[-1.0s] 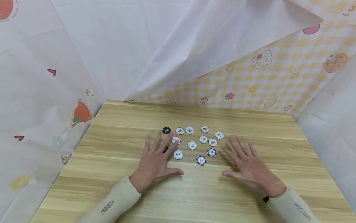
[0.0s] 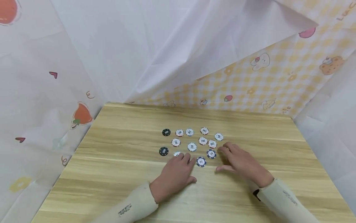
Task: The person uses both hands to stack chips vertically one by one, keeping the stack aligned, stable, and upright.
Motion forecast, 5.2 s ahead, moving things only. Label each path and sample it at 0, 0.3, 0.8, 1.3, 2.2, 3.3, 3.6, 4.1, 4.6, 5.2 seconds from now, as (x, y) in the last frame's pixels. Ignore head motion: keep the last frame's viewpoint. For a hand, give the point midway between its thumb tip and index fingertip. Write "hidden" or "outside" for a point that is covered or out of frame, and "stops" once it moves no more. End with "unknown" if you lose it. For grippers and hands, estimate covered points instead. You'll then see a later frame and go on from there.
dark blue and white poker chip: (211, 154) (211, 154) (211, 154) (211, 154) (207, 158) (202, 161) stops
right hand: (216, 160) (213, 159) (210, 156) (211, 156) (206, 160) (200, 163) (200, 163) (200, 163) (205, 158) (212, 148)

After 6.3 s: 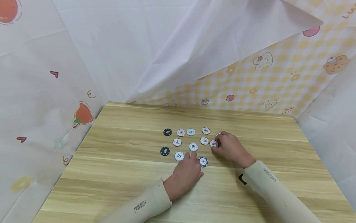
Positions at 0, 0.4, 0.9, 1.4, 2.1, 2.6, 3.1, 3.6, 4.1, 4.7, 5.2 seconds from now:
red and white poker chip: (214, 144) (214, 144) (214, 144) (214, 145) (214, 148) (214, 150) (213, 152) (210, 155) (208, 158) (204, 159) (204, 160)
right hand: (213, 146) (213, 146) (212, 147) (213, 147) (213, 150) (213, 152) (212, 155) (209, 158) (207, 160) (204, 161) (202, 162)

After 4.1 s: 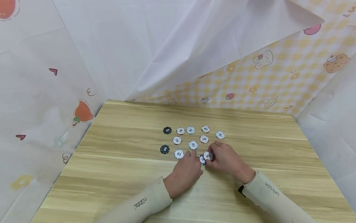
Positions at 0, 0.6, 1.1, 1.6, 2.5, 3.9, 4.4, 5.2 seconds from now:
right hand: (207, 158) (203, 160) (202, 160) (202, 161) (207, 152) (217, 141) (218, 137) (219, 134)

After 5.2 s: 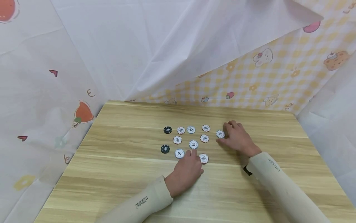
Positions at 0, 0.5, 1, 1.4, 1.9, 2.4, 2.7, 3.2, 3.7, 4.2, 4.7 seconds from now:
right hand: (219, 133) (220, 132) (221, 132) (219, 132) (220, 134) (220, 137) (220, 137) (220, 138) (220, 138) stops

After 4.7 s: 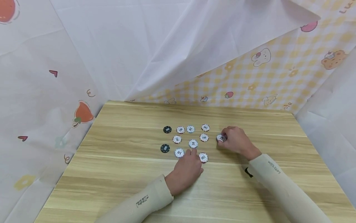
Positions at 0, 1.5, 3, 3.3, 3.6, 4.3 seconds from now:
light blue and white poker chip: (221, 138) (217, 145) (207, 154) (206, 156) stops
right hand: (220, 140) (216, 147) (205, 157) (203, 157) stops

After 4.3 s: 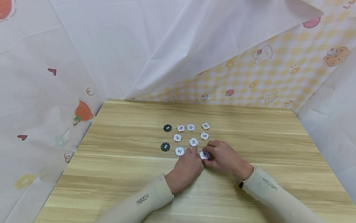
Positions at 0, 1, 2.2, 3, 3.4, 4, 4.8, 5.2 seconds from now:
light blue and white poker chip: (180, 151) (180, 151) (180, 151) (181, 152) (181, 152) (187, 153) (193, 153) (197, 154)
left hand: (197, 165) (195, 167) (176, 153) (175, 157) (176, 156) (182, 156) (189, 156) (193, 156)

